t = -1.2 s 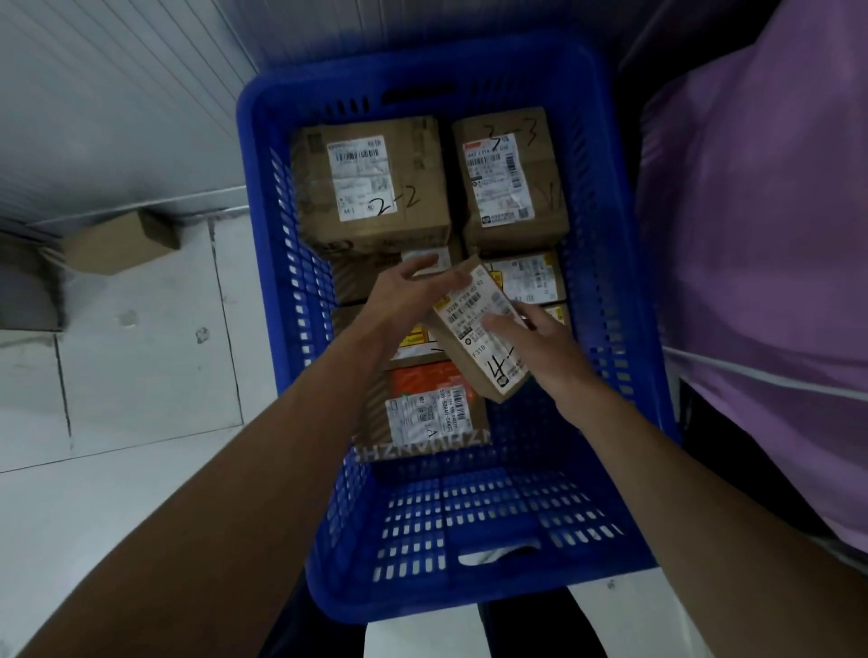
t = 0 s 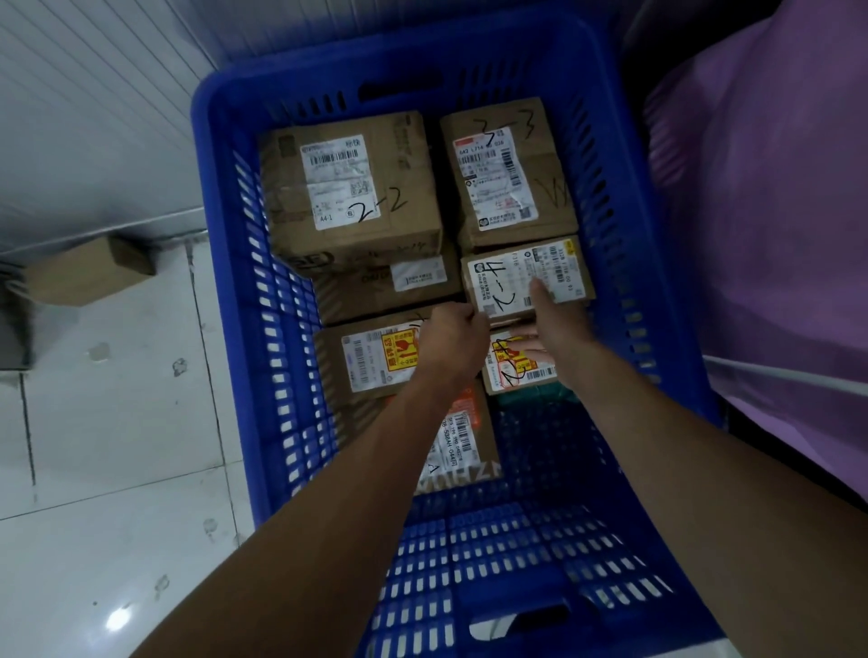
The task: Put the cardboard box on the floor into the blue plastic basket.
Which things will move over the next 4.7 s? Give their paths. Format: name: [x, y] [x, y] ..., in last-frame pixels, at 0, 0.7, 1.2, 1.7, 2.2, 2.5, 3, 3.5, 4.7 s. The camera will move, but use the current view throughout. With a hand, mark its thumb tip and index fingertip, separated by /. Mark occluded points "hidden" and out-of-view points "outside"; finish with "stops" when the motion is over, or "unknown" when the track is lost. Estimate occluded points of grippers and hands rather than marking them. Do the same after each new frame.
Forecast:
small cardboard box marked 4-3: [87, 271] [87, 271] [87, 271] [87, 271] [86, 270] [70, 293] [60, 328] [45, 394] [458, 478]
left hand: [480, 314]/[488, 329] [446, 327]/[451, 332] [129, 256]/[158, 253] outside [48, 309]/[56, 303] [19, 312]/[39, 324] outside outside [384, 512]/[393, 504]
right hand: [532, 282]/[525, 299] [506, 287]/[497, 337] [206, 228]/[223, 291] [115, 282]/[114, 296] [95, 276]/[118, 253] [80, 285]/[100, 289] [34, 262]/[110, 287] [79, 377]/[101, 372] [568, 502]/[540, 480]

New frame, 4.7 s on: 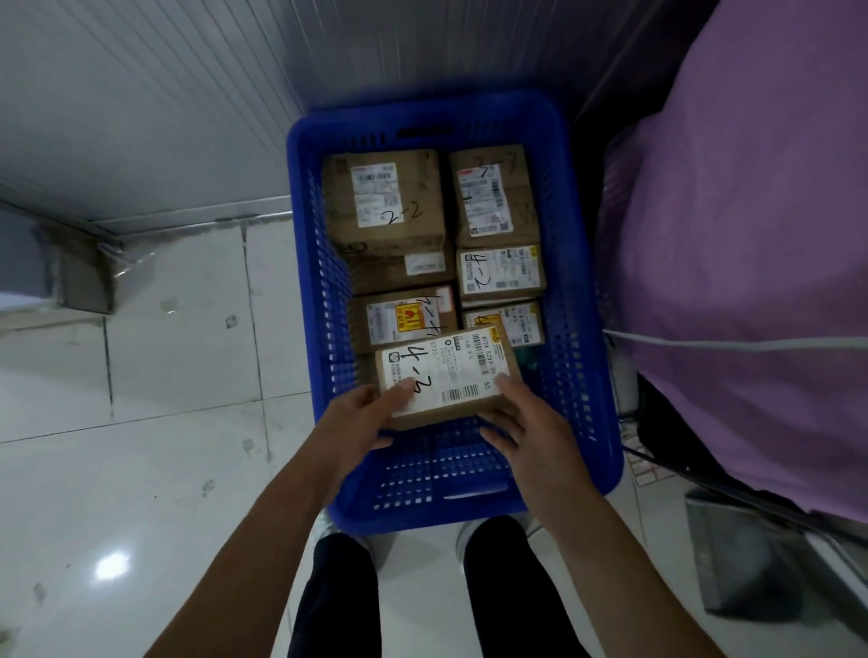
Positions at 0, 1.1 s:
small cardboard box marked 4-3: [445, 376] [510, 325]
left hand: [408, 381]/[409, 385] [481, 320]/[469, 337]
right hand: [499, 382]/[488, 377] [527, 323]/[522, 341]

